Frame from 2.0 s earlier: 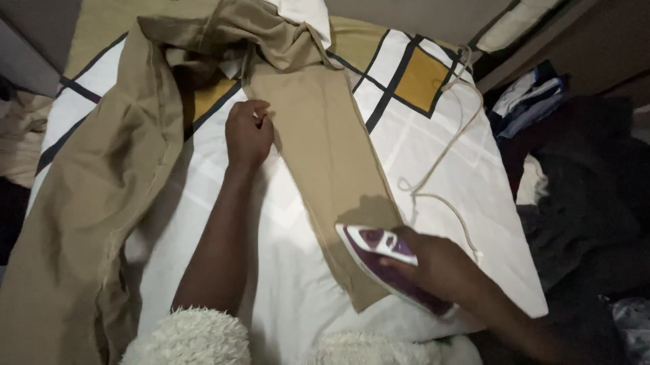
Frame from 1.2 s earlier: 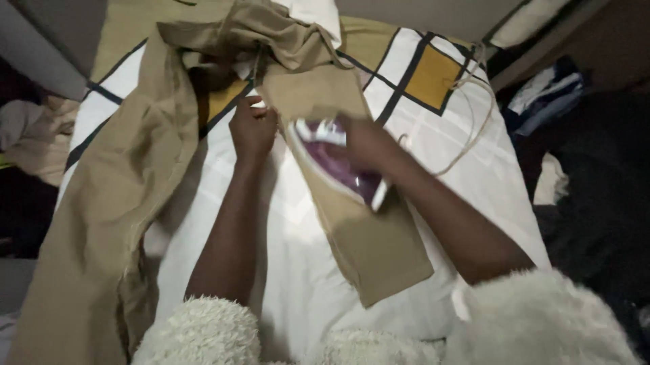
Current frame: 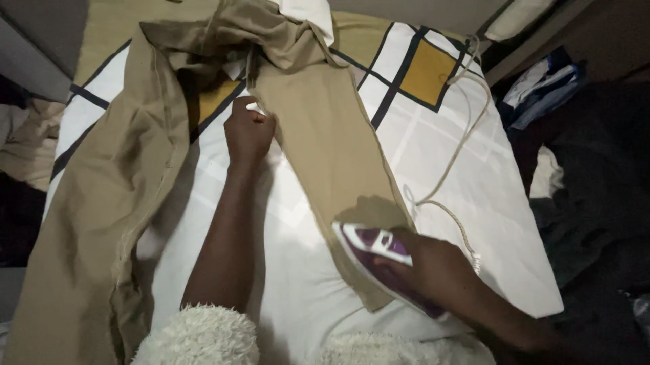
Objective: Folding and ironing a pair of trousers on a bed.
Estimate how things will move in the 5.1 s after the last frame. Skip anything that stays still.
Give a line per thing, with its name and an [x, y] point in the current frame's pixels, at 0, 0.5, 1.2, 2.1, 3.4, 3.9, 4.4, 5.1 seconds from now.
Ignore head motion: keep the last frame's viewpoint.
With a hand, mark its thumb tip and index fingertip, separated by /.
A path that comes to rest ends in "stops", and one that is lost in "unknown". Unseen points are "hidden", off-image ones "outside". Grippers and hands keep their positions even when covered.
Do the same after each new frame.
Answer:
purple and white steam iron: [388, 266] [360, 122] [323, 109] [296, 115] [342, 108] [388, 248] [364, 124] [405, 264]
left hand: [272, 114]/[255, 100] [267, 109]/[262, 100] [262, 104]/[255, 92] [232, 88]/[239, 87] [261, 93]/[262, 99] [275, 100]/[274, 108] [278, 99]/[277, 119] [279, 100]/[276, 120]
right hand: [379, 258]/[388, 228] [347, 110]/[366, 92] [309, 98]/[321, 73] [276, 99]/[293, 80] [327, 90]/[341, 75] [372, 227]/[392, 210] [350, 106]/[365, 94] [400, 271]/[395, 235]

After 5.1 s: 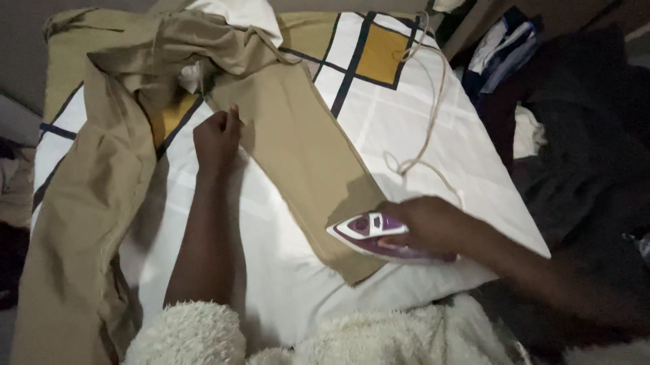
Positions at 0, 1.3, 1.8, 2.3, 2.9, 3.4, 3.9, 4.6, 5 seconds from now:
purple and white steam iron: [384, 237] [339, 232] [330, 226] [314, 114] [330, 208] [302, 126] [330, 185] [316, 159] [305, 170]
left hand: [236, 107]/[239, 126] [252, 145]/[250, 138] [248, 146]/[247, 139] [239, 149]/[245, 142] [239, 143]/[242, 138] [243, 141]/[241, 138] [243, 140]/[241, 137] [243, 140]/[241, 137] [236, 136]/[236, 130]
right hand: [379, 244]/[371, 212] [323, 222]/[337, 197] [313, 213]/[329, 188] [296, 97]/[308, 81] [317, 198]/[324, 172] [291, 113]/[303, 96] [324, 181]/[327, 153] [297, 148]/[312, 134] [282, 156]/[301, 134]

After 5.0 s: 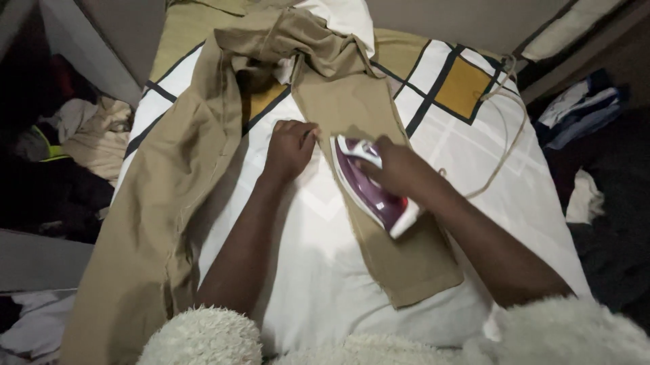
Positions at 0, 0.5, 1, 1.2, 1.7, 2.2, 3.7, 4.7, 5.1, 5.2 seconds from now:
purple and white steam iron: [373, 185] [346, 135] [374, 167] [364, 149] [365, 164] [404, 193] [459, 287] [416, 217] [384, 154] [380, 137]
left hand: [316, 136]/[317, 130] [301, 123]/[298, 113] [301, 123]/[298, 113] [301, 124]/[298, 113] [303, 125]/[299, 114] stops
right hand: [357, 166]/[377, 150] [337, 124]/[349, 96] [370, 161]/[374, 132] [360, 143]/[363, 115] [354, 152]/[366, 129] [393, 164]/[412, 157] [439, 292]/[424, 253] [393, 216]/[400, 185] [367, 149]/[380, 122] [362, 131]/[376, 103]

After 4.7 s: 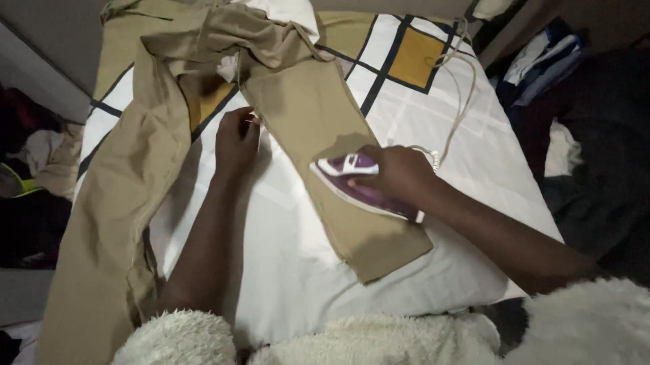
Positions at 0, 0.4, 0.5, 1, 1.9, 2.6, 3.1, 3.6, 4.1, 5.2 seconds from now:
purple and white steam iron: [366, 187] [333, 131] [328, 115] [340, 148] [434, 131] [485, 110] [480, 118] stops
khaki trousers: [298, 101] [298, 101] [298, 101] [298, 101] [298, 101] [298, 101] [319, 101] [320, 110] [315, 137] [306, 125]
left hand: [257, 120]/[253, 109] [255, 120]/[249, 110] [254, 120]/[249, 110] [256, 120]/[250, 109] [301, 176]/[296, 154] [376, 279]/[393, 257] [383, 275]/[401, 263] [419, 286]/[439, 274] outside [251, 133]/[234, 129]
right hand: [353, 191]/[358, 159] [321, 129]/[331, 100] [314, 112]/[324, 82] [329, 157]/[327, 126] [421, 133]/[425, 111] [478, 118]/[497, 106] [463, 142]/[492, 121] [456, 195]/[444, 190] [470, 270]/[467, 236] [405, 188]/[409, 174]

